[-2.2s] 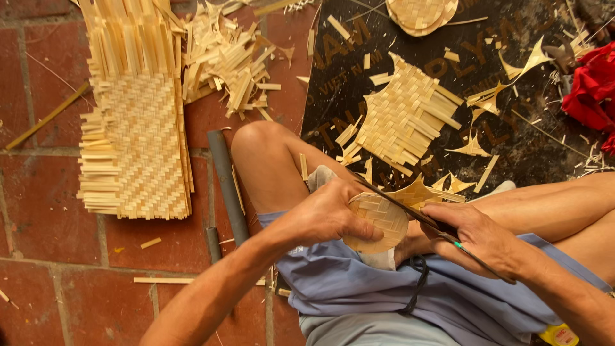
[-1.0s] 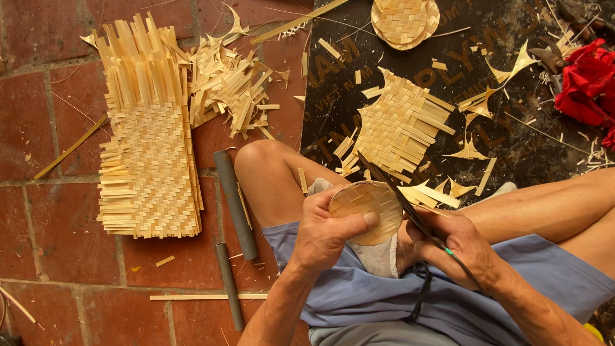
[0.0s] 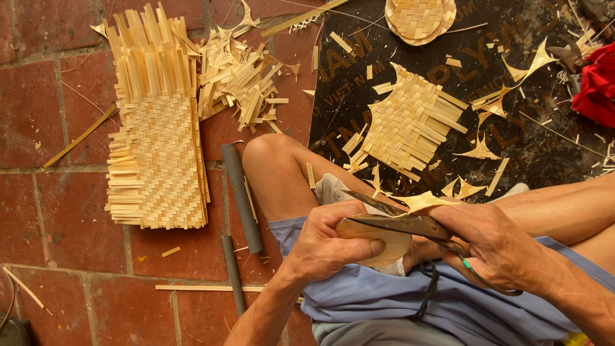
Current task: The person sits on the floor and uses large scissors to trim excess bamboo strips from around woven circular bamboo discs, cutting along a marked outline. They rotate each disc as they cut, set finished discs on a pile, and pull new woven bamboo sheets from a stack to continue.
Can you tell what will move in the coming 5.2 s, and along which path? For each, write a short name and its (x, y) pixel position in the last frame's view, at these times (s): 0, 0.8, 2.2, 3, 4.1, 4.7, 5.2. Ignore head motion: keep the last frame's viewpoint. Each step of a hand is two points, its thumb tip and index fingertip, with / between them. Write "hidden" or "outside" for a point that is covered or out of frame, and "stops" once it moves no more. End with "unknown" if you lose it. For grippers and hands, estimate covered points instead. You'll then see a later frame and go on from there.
large metal scissors: (423, 227) (423, 247) (524, 142) (459, 144) (411, 164) (343, 191) (348, 197)
woven bamboo disc with dark rim: (377, 240) (376, 261) (462, 155) (440, 165) (360, 212) (332, 225) (337, 228)
woven bamboo disc: (377, 238) hidden (412, 6) stops
fringed woven bamboo sheet: (408, 122) (408, 122) (408, 122) (416, 131) (332, 197) (335, 202) (332, 206)
left hand: (380, 247)/(378, 236) (371, 267)/(362, 256) (393, 69)/(371, 51) (384, 100)/(382, 100) (310, 231)/(322, 220) (320, 244)/(329, 234) (320, 246)/(329, 235)
right hand: (437, 251)/(418, 223) (457, 267)/(409, 210) (487, 161)/(490, 149) (458, 161)/(472, 156) (390, 204)/(392, 180) (344, 217)/(344, 189) (348, 223)/(347, 192)

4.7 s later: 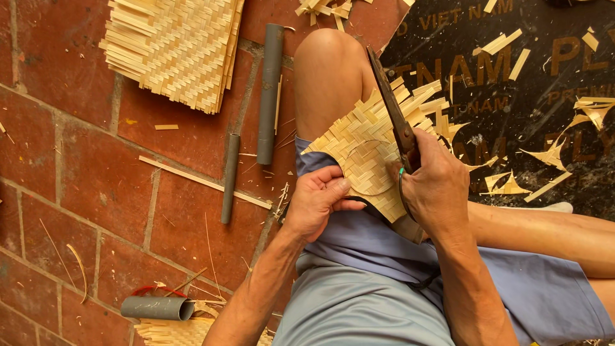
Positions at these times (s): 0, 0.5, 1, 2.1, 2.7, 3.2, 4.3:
large metal scissors: (404, 135) (405, 145) (403, 144) (401, 151) (463, 190) (482, 181) (464, 184)
woven bamboo disc with dark rim: (373, 167) (374, 172) (374, 172) (369, 175) (428, 94) (479, 124) (450, 138)
fringed woven bamboo sheet: (377, 144) (376, 147) (376, 144) (375, 148) (452, 34) (496, 72) (479, 99)
left hand: (345, 181)/(356, 174) (347, 184)/(359, 176) (339, 170)/(356, 174) (375, 177)/(377, 168) (424, 110)/(401, 69) (480, 131)/(458, 93) (452, 143)/(454, 124)
right hand: (389, 164)/(407, 133) (391, 171)/(407, 138) (385, 172)/(403, 139) (389, 174)/(407, 139) (438, 216)/(454, 165) (466, 215)/(454, 165) (429, 210)/(432, 192)

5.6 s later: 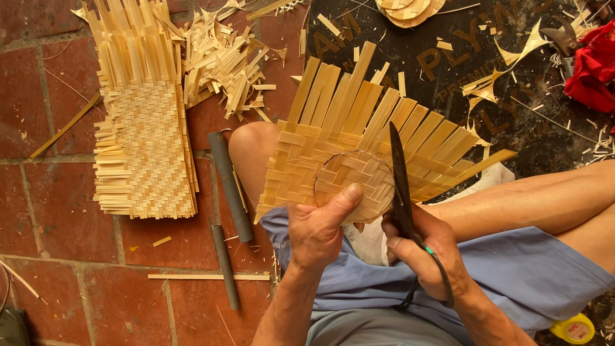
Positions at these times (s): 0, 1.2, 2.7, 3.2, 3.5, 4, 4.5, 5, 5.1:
large metal scissors: (404, 207) (421, 214) (431, 223) (422, 221) (417, 204) (417, 201) (403, 202) (412, 202) (413, 202)
woven bamboo disc with dark rim: (354, 186) (366, 208) (367, 229) (360, 225) (362, 197) (367, 189) (357, 187) (364, 187) (363, 186)
fringed woven bamboo sheet: (363, 144) (373, 161) (391, 181) (388, 182) (398, 165) (403, 161) (405, 160) (415, 158) (412, 156)
left hand: (354, 188)/(356, 180) (363, 213)/(371, 198) (364, 231)/(370, 223) (357, 232)/(357, 225) (361, 202)/(366, 173) (364, 193)/(349, 151) (355, 190)/(351, 168) (365, 189)/(362, 167) (365, 189)/(362, 164)
right hand: (392, 242)/(386, 226) (425, 245)/(410, 218) (436, 249)/(423, 227) (434, 245)/(416, 224) (425, 233)/(410, 208) (413, 228)/(407, 207) (395, 234)/(391, 208) (402, 236)/(397, 214) (406, 238)/(399, 214)

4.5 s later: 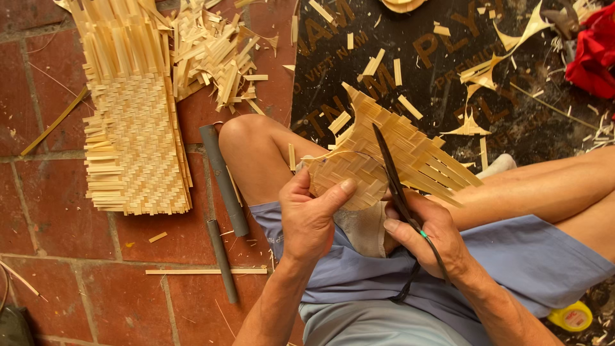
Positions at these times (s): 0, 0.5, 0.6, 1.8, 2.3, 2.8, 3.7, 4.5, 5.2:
large metal scissors: (398, 194) (407, 194) (408, 194) (410, 193) (412, 192) (416, 190) (434, 188) (428, 185) (428, 193)
woven bamboo disc with dark rim: (350, 181) (357, 181) (356, 179) (349, 177) (356, 179) (358, 188) (370, 184) (371, 180) (370, 192)
fringed woven bamboo sheet: (399, 152) (403, 155) (393, 154) (385, 163) (405, 172) (395, 184) (405, 190) (430, 181) (396, 163)
left hand: (348, 183)/(343, 161) (358, 183)/(355, 159) (358, 182)/(354, 157) (349, 178)/(351, 153) (355, 180)/(359, 154) (357, 191)/(366, 164) (371, 188)/(380, 159) (374, 184)/(385, 162) (370, 200)/(384, 180)
right hand: (391, 227)/(386, 201) (397, 229)/(393, 207) (401, 231)/(394, 207) (406, 222)/(396, 204) (406, 226)/(396, 206) (418, 231)/(410, 204) (436, 230)/(423, 198) (435, 223)/(420, 205) (442, 225)/(418, 197)

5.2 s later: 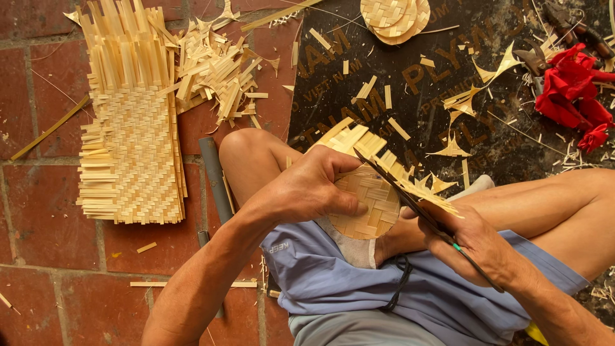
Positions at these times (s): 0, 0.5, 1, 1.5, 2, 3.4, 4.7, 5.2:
large metal scissors: (415, 207) (409, 201) (387, 197) (389, 159) (462, 160) (381, 189) (388, 194) (389, 197)
woven bamboo disc with dark rim: (363, 203) (355, 206) (331, 207) (328, 200) (378, 169) (333, 181) (344, 186) (341, 186)
fringed woven bamboo sheet: (389, 168) (380, 159) (373, 119) stops
left hand: (363, 210)/(376, 192) (356, 215)/(367, 197) (331, 211)/(342, 188) (328, 207)/(335, 188) (363, 185)/(374, 151) (337, 177)/(339, 163) (346, 184)/(349, 169) (346, 187)/(350, 170)
right hand: (429, 237)/(406, 211) (428, 230)/(409, 211) (393, 217)/(379, 197) (373, 200)/(364, 168) (404, 177)/(424, 151) (368, 224)/(365, 194) (374, 231)/(369, 193) (383, 233)/(375, 200)

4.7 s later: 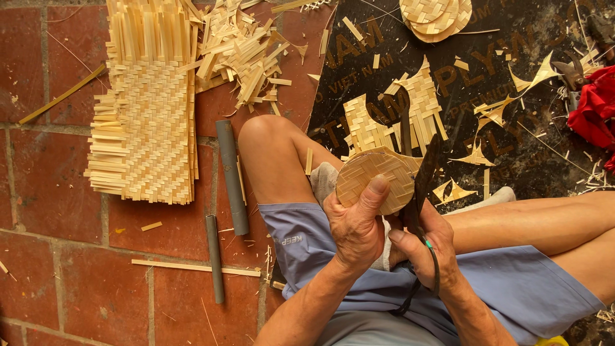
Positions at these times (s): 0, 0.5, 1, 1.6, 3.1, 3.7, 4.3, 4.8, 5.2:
large metal scissors: (415, 197) (414, 200) (420, 197) (422, 206) (428, 227) (427, 245) (430, 233) (461, 152) (489, 131)
woven bamboo disc with dark rim: (375, 184) (372, 183) (376, 190) (379, 198) (387, 232) (386, 252) (382, 249) (400, 181) (424, 151)
left hand: (379, 182)/(381, 167) (378, 185)/(382, 168) (384, 189)/(390, 174) (390, 200)/(395, 185) (398, 239)/(397, 230) (388, 258)/(393, 247) (387, 259)/(393, 242) (403, 177)/(408, 180) (431, 140)/(430, 146)
right hand: (397, 233)/(394, 194) (404, 236)/(399, 201) (408, 237)/(402, 202) (419, 245)/(411, 208) (447, 252)/(424, 207) (461, 273)/(432, 214) (463, 249)/(444, 221) (428, 178)/(432, 155) (451, 154)/(461, 133)

